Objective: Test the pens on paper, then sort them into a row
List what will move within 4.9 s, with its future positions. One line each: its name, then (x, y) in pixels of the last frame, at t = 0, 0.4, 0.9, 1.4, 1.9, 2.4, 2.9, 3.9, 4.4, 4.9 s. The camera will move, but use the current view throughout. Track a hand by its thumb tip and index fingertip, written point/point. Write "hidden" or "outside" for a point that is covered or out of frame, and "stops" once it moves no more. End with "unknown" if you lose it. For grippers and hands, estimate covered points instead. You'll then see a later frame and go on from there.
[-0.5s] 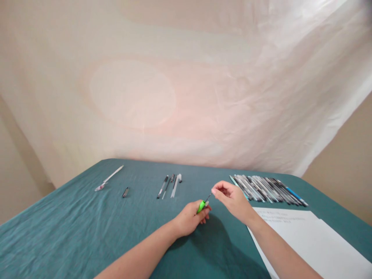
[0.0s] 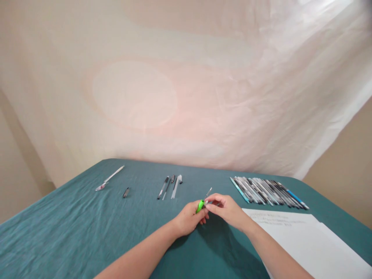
grey pen grip with white tip: hidden (207, 201) (218, 183) (208, 195) (208, 196) (210, 195) (210, 201) (209, 198) stops
left hand: (210, 209)/(209, 216) (209, 211)/(210, 212) (209, 212)/(211, 210) (210, 212)/(212, 212) (210, 213)/(212, 210) (206, 204)/(211, 209) (202, 205)/(207, 203) (201, 203)/(206, 199) (204, 205)/(207, 202) (205, 205)/(207, 207)
right hand: (209, 206)/(205, 203) (211, 198)/(208, 198) (226, 181)/(224, 180) (213, 190)/(212, 191) (213, 192)/(208, 189) (215, 191)/(213, 191) (214, 194)/(217, 204) (215, 195)/(212, 202) (214, 196)/(209, 198) (215, 193)/(211, 195)

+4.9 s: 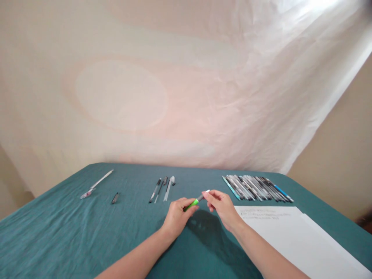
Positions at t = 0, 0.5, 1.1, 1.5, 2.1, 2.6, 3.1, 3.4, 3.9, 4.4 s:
green pen: (194, 203) (196, 204) (210, 204) (210, 205) (205, 203) (255, 180) (303, 211) (304, 211) (308, 212) (307, 212)
grey pen grip with white tip: (201, 197) (203, 198) (213, 191) (211, 193) (204, 190) hidden hidden hidden hidden hidden
left hand: (197, 206)/(200, 208) (198, 208)/(200, 211) (211, 226)/(214, 205) (214, 230)/(218, 217) (209, 223)/(213, 209) (209, 233)/(215, 218) (211, 231)/(217, 232) (210, 229)/(217, 231) stops
right hand: (207, 194)/(203, 196) (208, 192)/(202, 195) (216, 185)/(211, 189) (213, 187)/(208, 192) (205, 207)/(199, 194) (245, 183)/(241, 184) (283, 208)/(283, 209) (286, 210)/(286, 213) (290, 210)/(294, 219) (290, 211)/(293, 218)

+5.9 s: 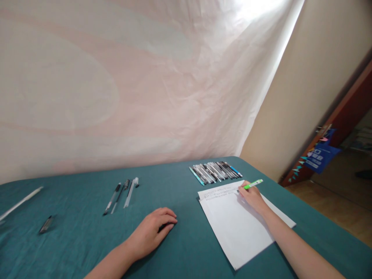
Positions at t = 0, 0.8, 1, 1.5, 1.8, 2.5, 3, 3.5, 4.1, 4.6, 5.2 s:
green pen: (251, 185) (252, 185) (240, 194) (223, 197) (182, 211) (170, 208) (165, 200) (202, 162) (234, 168) (231, 173) (231, 173)
left hand: (174, 226)/(180, 225) (172, 226)/(180, 225) (172, 226)/(179, 227) (172, 228)/(179, 226) (181, 261)/(188, 221) (173, 234)/(179, 230) (171, 231)/(177, 215) (168, 224)/(176, 208) (168, 221)/(176, 211) (169, 221)/(175, 220) (132, 201)/(139, 193)
right hand: (240, 188)/(243, 192) (242, 184)/(239, 185) (237, 191)/(233, 181) (231, 197)/(222, 179) (192, 215)/(178, 193) (179, 210)/(166, 191) (170, 200)/(168, 194) (207, 167)/(206, 163) (238, 170)/(238, 168) (237, 164)/(237, 161) (152, 192)/(143, 188)

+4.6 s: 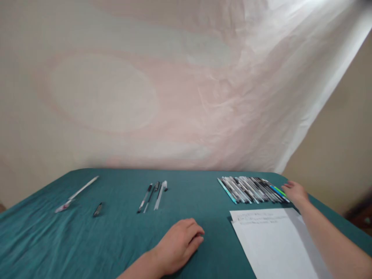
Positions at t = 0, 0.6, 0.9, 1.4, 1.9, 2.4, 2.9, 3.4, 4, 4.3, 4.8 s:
translucent pen barrel: (159, 197) (159, 197) (158, 189) (157, 196) (165, 198) (169, 201) (168, 195) (182, 194) (151, 192) (151, 195) (156, 195)
black ink refill: (158, 193) hidden hidden hidden hidden hidden (168, 191) (181, 198) (180, 203) stops
left hand: (201, 238)/(206, 238) (163, 204)/(169, 197) (161, 206)/(165, 195) (159, 208)/(164, 203) (164, 209)/(170, 208) (160, 210)/(167, 206) (162, 205)/(167, 201) (179, 208)/(185, 204) (162, 194)/(164, 191) (162, 194)/(162, 193) (164, 195)/(166, 194)
right hand: (280, 183)/(280, 179) (180, 198)/(172, 192) (168, 188)/(162, 177) (166, 193)/(161, 187) (183, 206)/(176, 204) (184, 207)/(178, 207) (184, 206)/(178, 205) (184, 200)/(181, 203) (184, 207)/(180, 209) (187, 203)/(184, 205) (188, 202)/(185, 207)

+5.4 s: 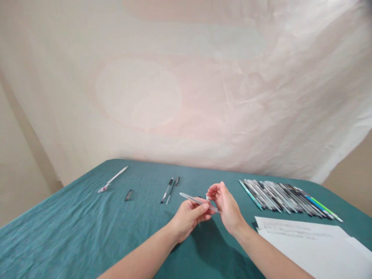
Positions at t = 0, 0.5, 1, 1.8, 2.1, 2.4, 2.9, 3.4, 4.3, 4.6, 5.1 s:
translucent pen barrel: (196, 200) (190, 194) stops
left hand: (207, 204)/(209, 202) (197, 196)/(197, 192) (194, 194)/(194, 190) (194, 195)/(194, 191) (195, 195)/(196, 192) (196, 196)/(196, 193) (197, 196)/(197, 193) stops
right hand: (223, 185)/(212, 190) (203, 203)/(195, 200) (200, 208)/(197, 208) (209, 198)/(205, 193) (208, 200)/(203, 195) (208, 200)/(204, 197) (208, 199)/(206, 199) (208, 199)/(205, 199) (209, 199)/(207, 206) stops

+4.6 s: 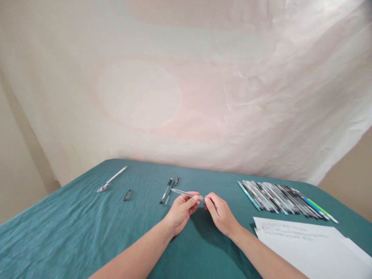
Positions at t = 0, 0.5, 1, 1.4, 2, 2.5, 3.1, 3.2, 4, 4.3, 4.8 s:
translucent pen barrel: (188, 194) (188, 193) (189, 193) (189, 193) (203, 196) (235, 182) (333, 216) (339, 221) (345, 228) (348, 229) (350, 230)
left hand: (197, 198)/(198, 194) (198, 197)/(199, 193) (199, 198)/(200, 194) (199, 197)/(200, 194) (204, 202)/(210, 204) (222, 223)/(226, 227) (281, 278)/(282, 258) (283, 278)/(283, 258) outside/(285, 262) stops
right hand: (207, 200)/(205, 206) (209, 199)/(207, 208) (209, 197)/(207, 208) (208, 199)/(208, 210) (211, 195)/(203, 186) (228, 186)/(221, 182) (315, 214)/(308, 213) (317, 217)/(312, 216) (320, 223)/(319, 224) (322, 223)/(325, 229) (322, 221)/(321, 223)

